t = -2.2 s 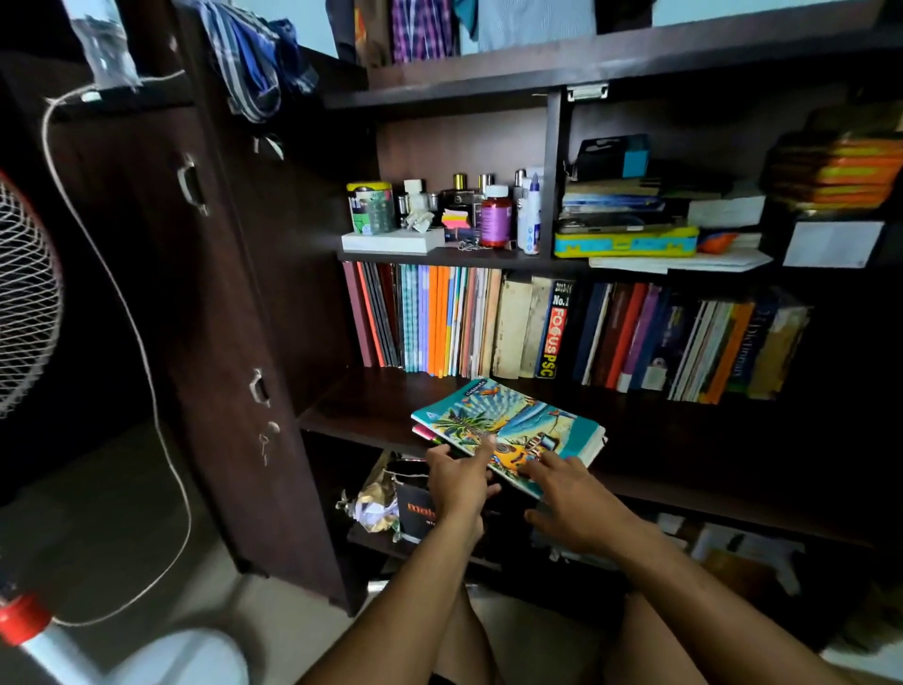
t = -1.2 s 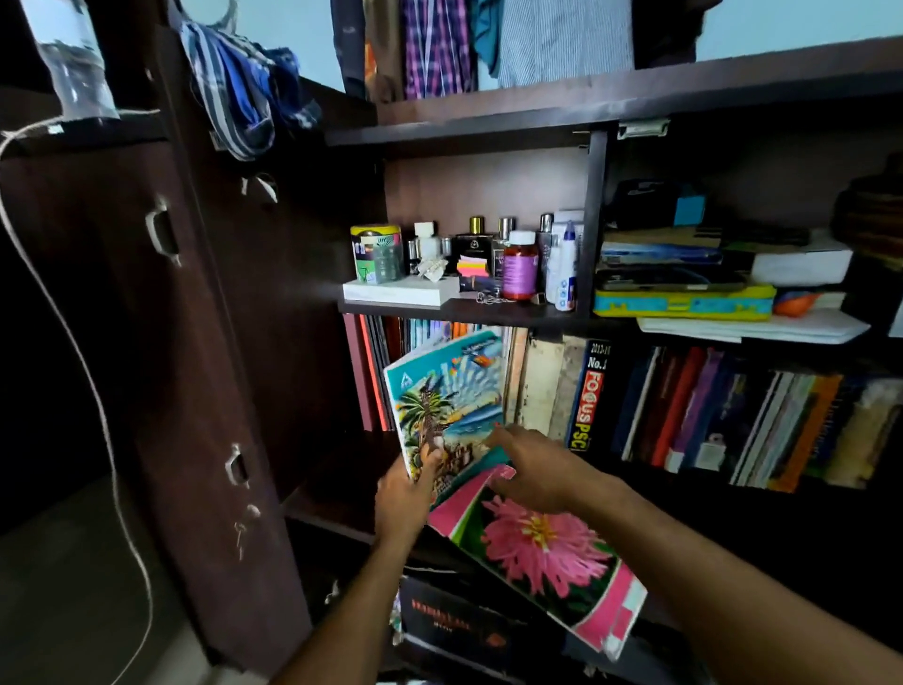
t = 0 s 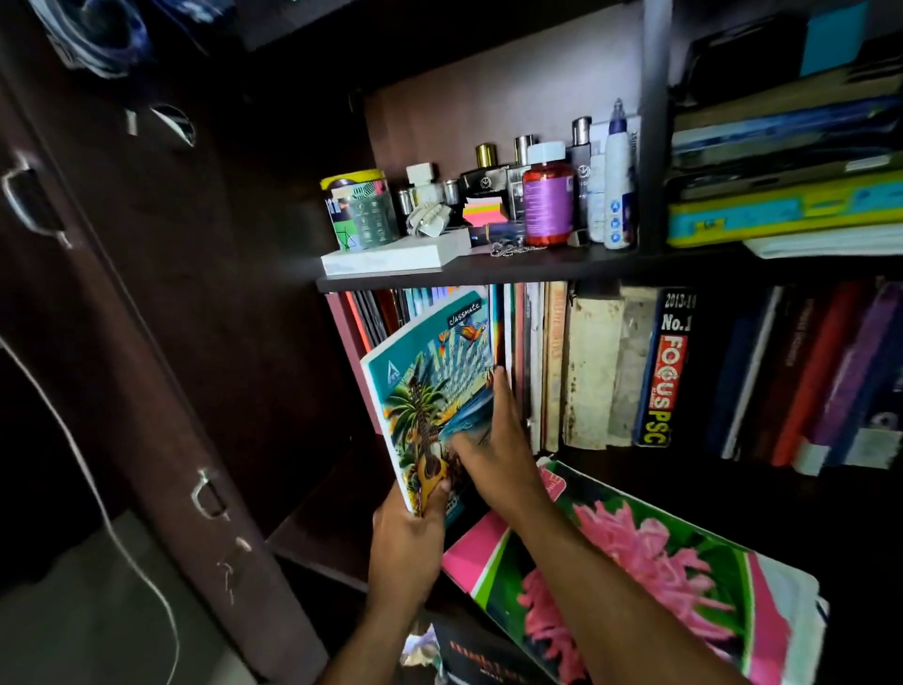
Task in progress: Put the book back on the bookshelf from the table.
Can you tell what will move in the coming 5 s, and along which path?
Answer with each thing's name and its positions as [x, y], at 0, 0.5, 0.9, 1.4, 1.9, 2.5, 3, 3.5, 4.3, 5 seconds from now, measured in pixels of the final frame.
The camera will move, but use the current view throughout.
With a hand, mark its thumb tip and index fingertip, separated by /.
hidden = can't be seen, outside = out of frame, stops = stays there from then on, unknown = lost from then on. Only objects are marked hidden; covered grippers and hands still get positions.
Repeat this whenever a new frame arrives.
teal notebook with palm tree cover: [432, 403] [439, 401] [460, 385] [468, 360] [488, 349] [493, 352] [477, 310] stops
notebook with pink flower cover: [635, 576] [635, 576] [635, 576] [635, 576] [635, 576] [635, 576] [635, 566] [558, 520] [507, 440] [389, 393]
left hand: [443, 478]/[436, 467] [449, 476]/[447, 473] [460, 478]/[458, 477] [484, 462]/[480, 435] [491, 438]/[488, 419] [471, 423]/[474, 418] [527, 530]/[514, 481] [482, 480]/[482, 465] [498, 471]/[492, 472] [404, 427]/[400, 426]
right hand: [452, 433]/[500, 362] [447, 402]/[477, 355] [462, 409]/[496, 339] [446, 394]/[471, 370] [490, 386]/[498, 386] [486, 400]/[489, 375] [487, 402]/[483, 385] [501, 441]/[515, 398] [568, 439]/[576, 411] [448, 408]/[503, 356]

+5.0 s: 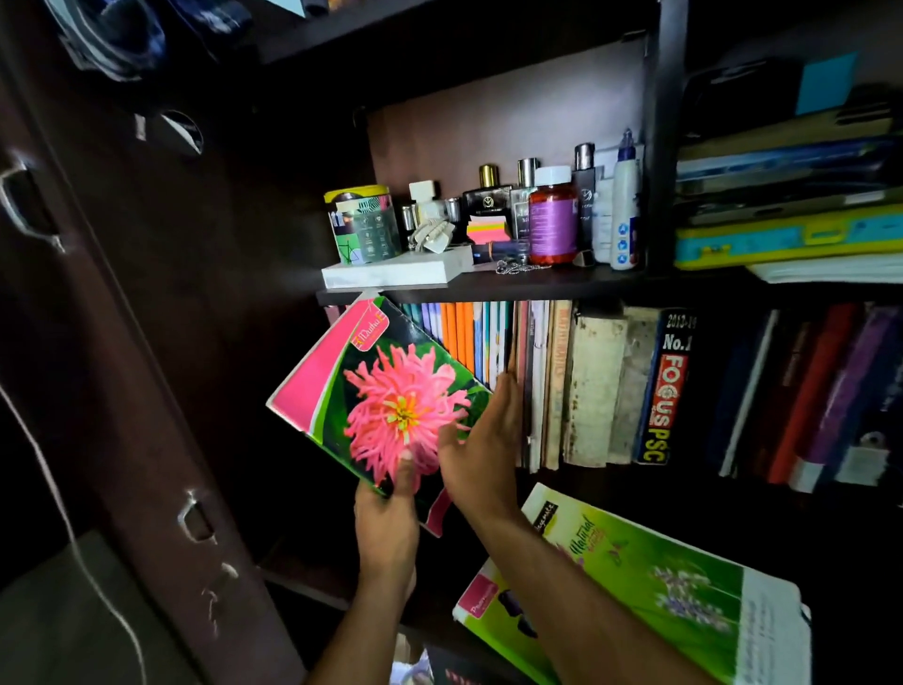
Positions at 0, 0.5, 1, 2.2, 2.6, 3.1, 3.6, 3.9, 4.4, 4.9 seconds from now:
notebook with pink flower cover: [392, 410] [385, 408] [379, 413] [428, 441] [448, 435] [451, 434] [459, 421] [472, 391] [487, 360] [492, 355]
left hand: [407, 445]/[401, 444] [397, 450]/[396, 450] [392, 455]/[384, 457] [433, 487]/[424, 479] [445, 497]/[449, 486] [477, 509]/[467, 509] [478, 508]/[464, 526] [486, 488]/[469, 491] [487, 477]/[476, 469] [492, 489]/[487, 452]
right hand: [451, 425]/[506, 373] [453, 426]/[487, 374] [477, 321]/[505, 297] [477, 395]/[464, 386] [477, 394]/[492, 367] [493, 387]/[497, 368] [491, 386]/[514, 358] [483, 389]/[502, 358] [461, 389]/[494, 386] [474, 396]/[479, 374]

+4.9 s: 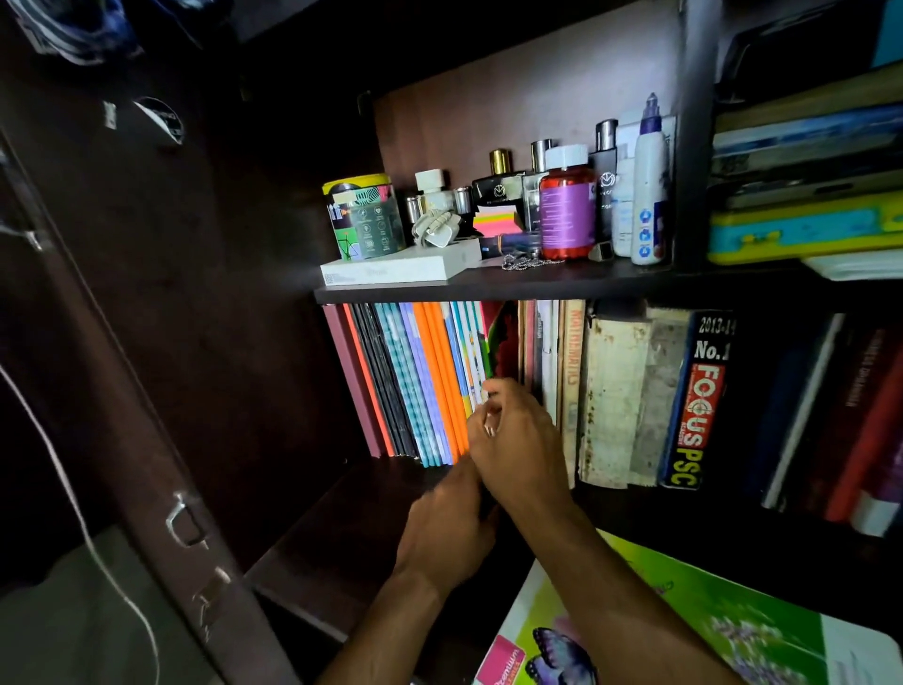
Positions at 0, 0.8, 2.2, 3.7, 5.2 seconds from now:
notebook with pink flower cover: [492, 360] [489, 330] stops
green notebook with butterfly cover: [684, 621] outside [514, 428] [479, 430] [472, 431]
left hand: [493, 507]/[491, 466] [524, 505]/[518, 486] [480, 472]/[463, 412] [476, 521]/[468, 489] [492, 510]/[478, 510]
right hand: [476, 405]/[483, 380] outside/[555, 647] [510, 535]/[516, 494] [532, 514]/[514, 450] [541, 539]/[540, 494]

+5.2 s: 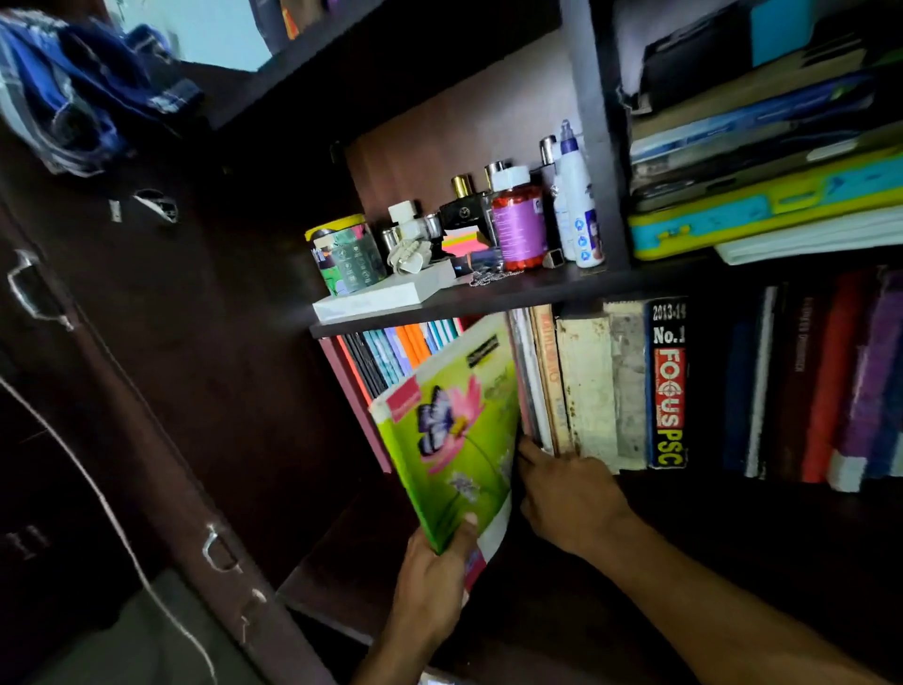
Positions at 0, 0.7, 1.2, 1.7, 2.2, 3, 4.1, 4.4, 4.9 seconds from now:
green notebook with butterfly cover: [459, 438] [483, 389] stops
left hand: [484, 508]/[472, 510] [509, 442]/[490, 421] [502, 429]/[493, 413] [500, 435]/[486, 440] [422, 432]/[381, 400] [435, 437]/[382, 393] [426, 412]/[367, 373] [437, 404]/[407, 363] [441, 423]/[412, 360]
right hand: [541, 531]/[536, 489] [508, 486]/[502, 460] [510, 487]/[533, 498] [502, 508]/[490, 463] [457, 521]/[439, 467] [422, 483]/[427, 457] [435, 464]/[437, 430] [423, 456]/[425, 431] [439, 449]/[442, 429]

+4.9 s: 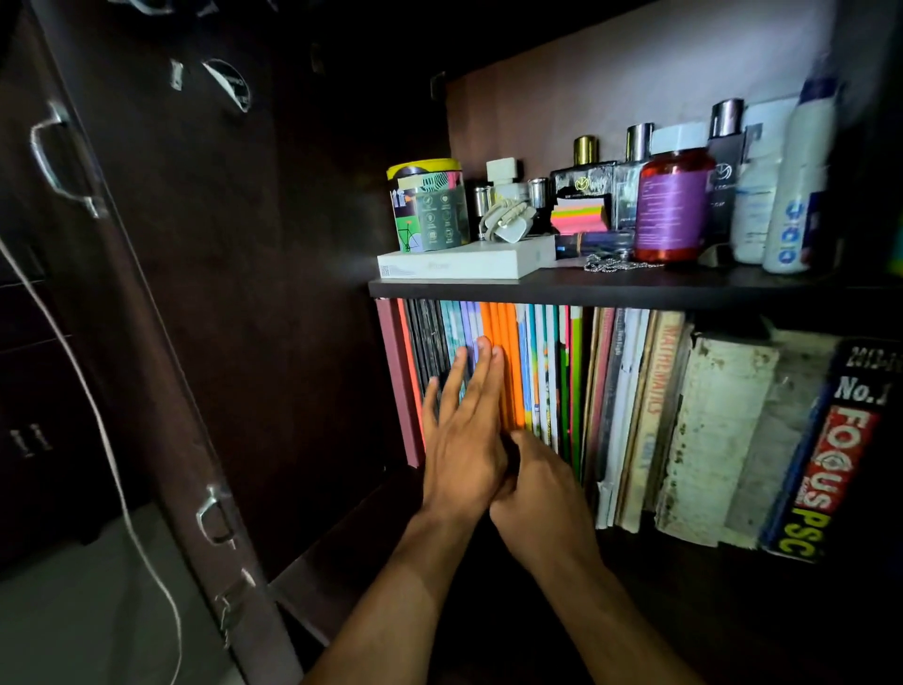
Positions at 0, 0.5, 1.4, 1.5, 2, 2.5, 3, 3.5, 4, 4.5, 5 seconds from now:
thin white school book with logo: [673, 417] [673, 417] [673, 417] [673, 417] [673, 417] [673, 417] [673, 417] [673, 417] [702, 392] [692, 419] [718, 507]
left hand: [498, 427]/[485, 345] [492, 418]/[482, 345] [639, 521]/[615, 420] [661, 521]/[645, 430] [630, 538]/[639, 431] [683, 555]/[694, 465] [679, 560]/[679, 457] [655, 403]/[653, 326] [663, 389]/[665, 294] [666, 358]/[657, 303] [668, 492]/[590, 420]
right hand: [496, 460]/[501, 435] [497, 461]/[495, 449] [636, 468]/[591, 384] [677, 472]/[633, 377] [685, 462]/[640, 360] [742, 461]/[678, 372] [810, 517]/[725, 407] [822, 612]/[805, 482] [859, 563]/[886, 476] [874, 552]/outside outside

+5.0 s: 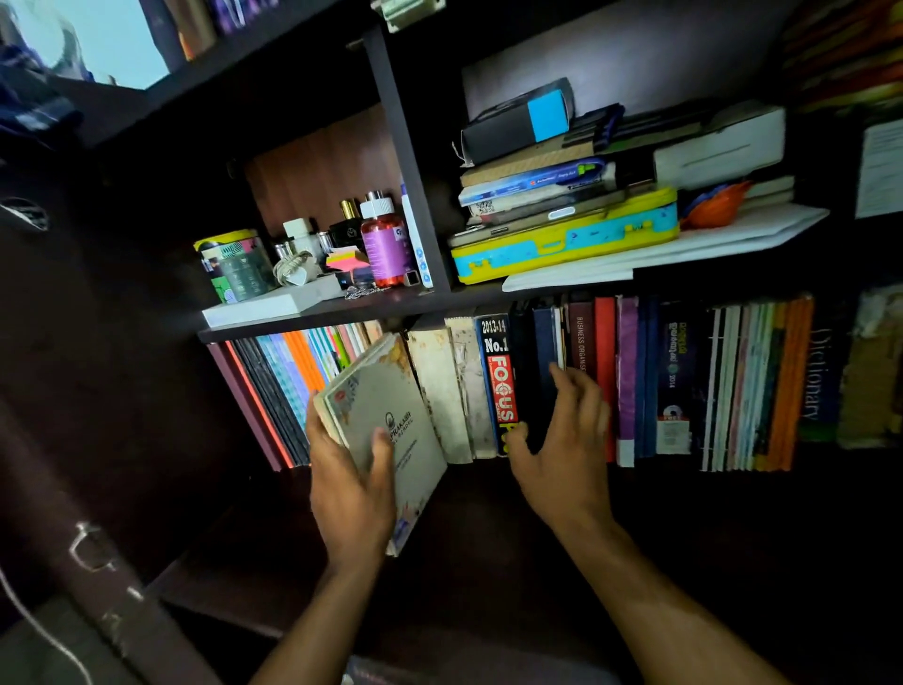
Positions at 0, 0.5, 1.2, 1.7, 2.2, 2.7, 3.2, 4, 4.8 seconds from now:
thin white school book with logo: [388, 431] [449, 444] [476, 428] [502, 406] [514, 401] [524, 392] [546, 356] [545, 361] hidden
left hand: [375, 430]/[329, 400] [442, 487]/[432, 464] [475, 479]/[461, 446] [503, 450]/[480, 417] [502, 415]/[496, 395] [519, 416]/[505, 385] [574, 391]/[542, 382] [527, 409]/[536, 431] [366, 422]/[322, 387]
right hand: [519, 427]/[556, 369] [496, 439]/[556, 370] [493, 447]/[520, 365] [516, 428]/[545, 353] [528, 403]/[550, 359] [544, 394]/[550, 356] [561, 389]/[573, 403] [548, 416]/[543, 398] [355, 416]/[318, 367]

